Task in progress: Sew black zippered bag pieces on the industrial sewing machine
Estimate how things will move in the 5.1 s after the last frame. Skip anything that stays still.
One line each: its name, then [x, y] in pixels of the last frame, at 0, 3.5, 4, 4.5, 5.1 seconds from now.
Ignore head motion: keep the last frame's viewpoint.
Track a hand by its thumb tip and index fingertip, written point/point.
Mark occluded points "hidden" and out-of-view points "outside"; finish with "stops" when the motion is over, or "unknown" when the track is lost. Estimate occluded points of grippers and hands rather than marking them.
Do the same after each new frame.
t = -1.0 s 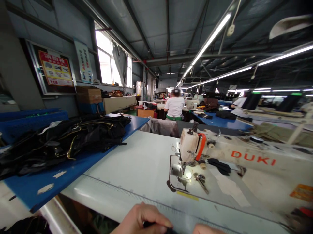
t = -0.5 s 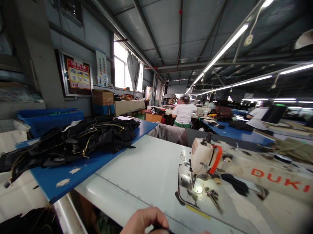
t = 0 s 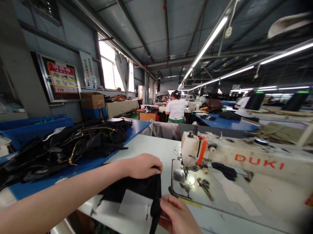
black zippered bag piece with grey end patches: [134, 194] [166, 175] [165, 170] stops

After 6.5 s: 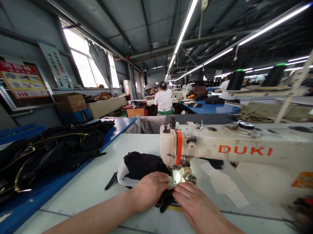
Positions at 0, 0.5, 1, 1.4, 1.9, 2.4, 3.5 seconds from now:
left hand: [168, 189]/[173, 191] [168, 192]/[176, 191] [164, 191]/[174, 191] [161, 188]/[173, 187] [161, 187]/[173, 186] [165, 189]/[173, 186] [165, 180]/[174, 179]
right hand: [181, 202]/[171, 200] [182, 203]/[173, 203] [179, 189]/[172, 190] [179, 188]/[172, 186] [181, 189]/[173, 189] [182, 196]/[173, 198] [183, 187]/[173, 184]

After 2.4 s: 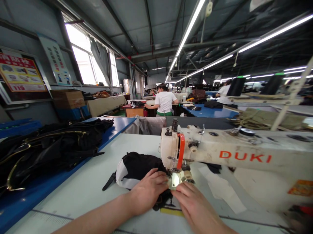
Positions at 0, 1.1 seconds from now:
left hand: [164, 192]/[172, 190] [164, 183]/[173, 182]
right hand: [181, 200]/[172, 201] [181, 191]/[172, 187]

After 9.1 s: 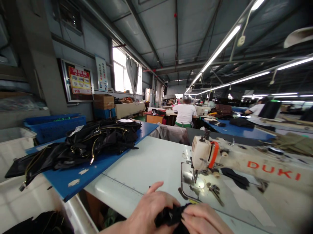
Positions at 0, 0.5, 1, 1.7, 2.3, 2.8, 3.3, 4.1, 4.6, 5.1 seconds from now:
black zippered bag piece: [174, 219] [172, 202] [155, 171] [162, 169] [162, 170] [162, 169] [162, 169] [162, 169] [165, 167] [170, 168]
light grey fabric patch: hidden hidden hidden [246, 195] [246, 195] [246, 193] [246, 194] [227, 196] [191, 183] hidden
left hand: [174, 225]/[178, 214] [159, 197]/[172, 192] [174, 184]/[175, 183] [178, 183]/[184, 183] [178, 182]/[184, 182] [179, 182]/[184, 180] [180, 182]/[184, 180] [181, 184]/[185, 182] [184, 180]/[189, 178] [189, 185]/[193, 183]

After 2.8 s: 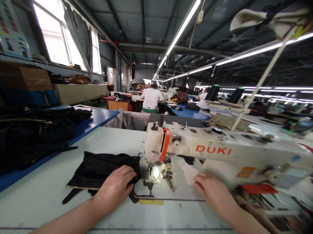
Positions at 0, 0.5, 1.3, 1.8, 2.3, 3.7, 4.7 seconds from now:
black zippered bag piece: [107, 172] [106, 171] [107, 172] [107, 171] [116, 169] [115, 172] [116, 172]
light grey fabric patch: [192, 175] [192, 176] [175, 197] [138, 186] hidden [145, 188] [147, 187]
left hand: [130, 182]/[137, 177] [131, 182]/[137, 177] [131, 184]/[137, 180] [133, 181]/[140, 175] [139, 185]/[144, 180] [140, 192]/[143, 189] [141, 193]/[143, 192]
right hand: [199, 182]/[196, 186] [201, 179]/[198, 185] [188, 195]/[183, 191] [146, 191]/[140, 191] [150, 193]/[147, 200] [152, 191]/[146, 196] [151, 194]/[146, 200]

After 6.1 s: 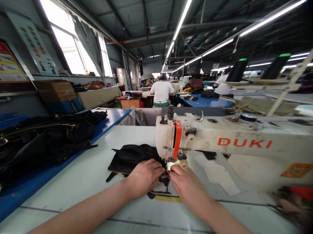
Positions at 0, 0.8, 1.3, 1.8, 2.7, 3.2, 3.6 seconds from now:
black zippered bag piece: [137, 161] [137, 160] [135, 158] [135, 158] [122, 193] [123, 199] outside
light grey fabric patch: hidden hidden hidden hidden [139, 220] [158, 196] hidden
left hand: [160, 176]/[165, 174] [161, 176]/[165, 174] [162, 170]/[165, 169] [162, 169]/[165, 168] [115, 201]/[123, 180] [84, 206]/[89, 202] outside/[37, 232]
right hand: [173, 177]/[169, 180] [174, 180]/[169, 183] [174, 176]/[170, 178] [176, 177]/[170, 178] [157, 199]/[162, 209] [168, 198]/[169, 190] [121, 204]/[126, 193]

